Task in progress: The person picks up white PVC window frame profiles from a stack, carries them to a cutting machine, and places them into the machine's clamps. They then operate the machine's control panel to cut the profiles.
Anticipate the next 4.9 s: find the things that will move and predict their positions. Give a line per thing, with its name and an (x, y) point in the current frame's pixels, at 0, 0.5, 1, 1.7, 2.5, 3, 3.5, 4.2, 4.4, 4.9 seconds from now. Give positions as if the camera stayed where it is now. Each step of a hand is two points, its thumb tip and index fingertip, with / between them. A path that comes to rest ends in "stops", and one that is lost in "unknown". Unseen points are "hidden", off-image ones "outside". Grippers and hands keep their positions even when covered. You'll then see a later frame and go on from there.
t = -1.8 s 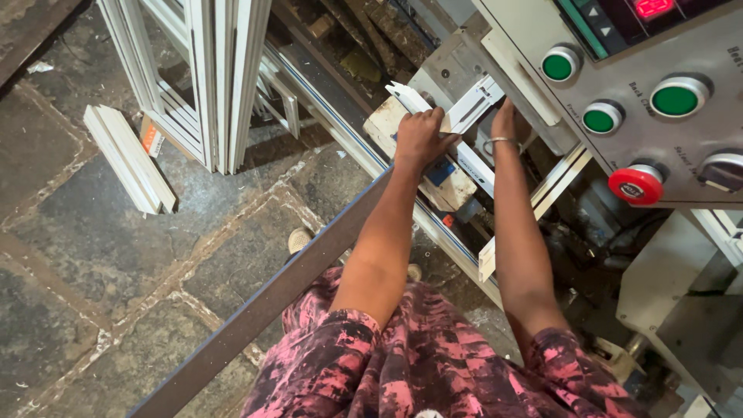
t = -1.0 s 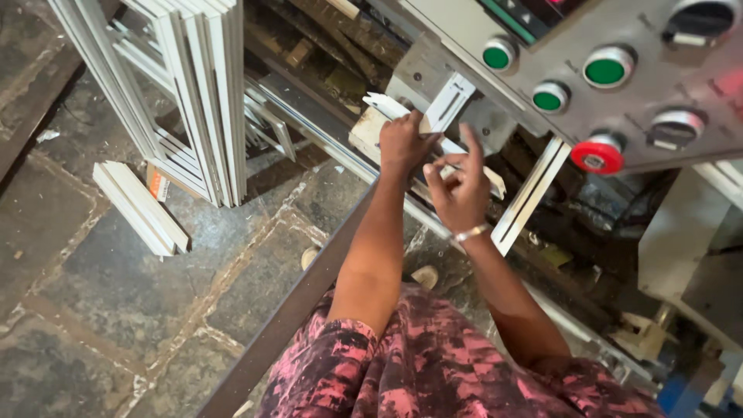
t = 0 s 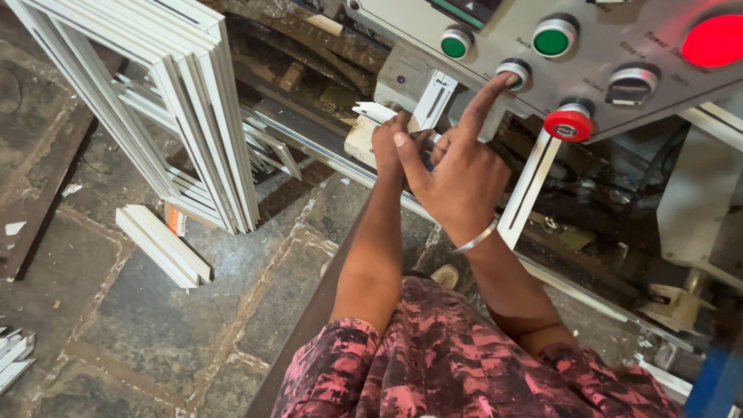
white PVC profile with notched ends: (427, 137) (427, 137) (418, 140) (533, 218) outside hidden hidden outside outside outside
left hand: (431, 133)/(408, 125) (429, 133)/(408, 120) (418, 134)/(394, 124) (411, 133)/(389, 123) (429, 149)/(397, 132) (693, 345)/(700, 324) (687, 324)/(688, 311) (742, 279)/outside outside (689, 275)/(665, 276)
right hand: (402, 133)/(513, 80) (467, 195)/(471, 182) (460, 178)/(466, 166) (558, 270)/(565, 265) (696, 377)/(734, 371) (724, 304)/(742, 312) (704, 299)/(727, 311) (715, 301)/outside (716, 301)/outside (704, 298)/(738, 307)

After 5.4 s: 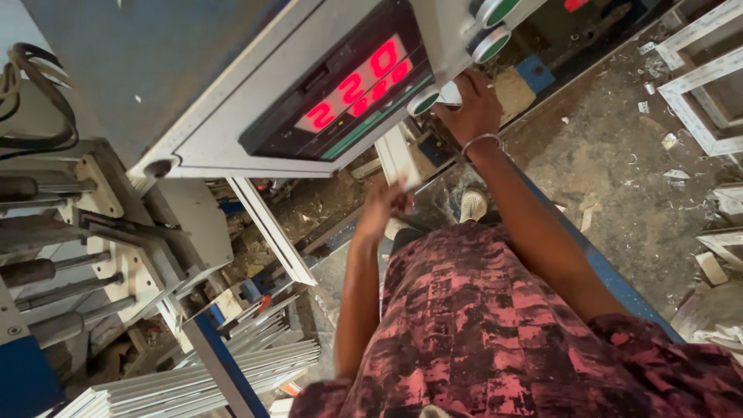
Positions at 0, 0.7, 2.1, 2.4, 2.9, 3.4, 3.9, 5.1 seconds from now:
white PVC profile with notched ends: (447, 93) (436, 88) (437, 82) (435, 82) hidden hidden hidden (443, 86)
left hand: (406, 175)/(406, 189) (392, 63)/(393, 75) (421, 69)/(407, 66) (452, 123)/(423, 96) (488, 38)/(479, 30) (486, 46)/(494, 35) (475, 44)/(506, 41) (475, 238)/(475, 225)
right hand: (438, 104)/(453, 76) (422, 102)/(442, 77) (423, 100)/(446, 72) (428, 102)/(451, 65) (442, 87)/(448, 69) (490, 69)/(510, 54) (456, 67)/(446, 77) (431, 98)/(462, 108)

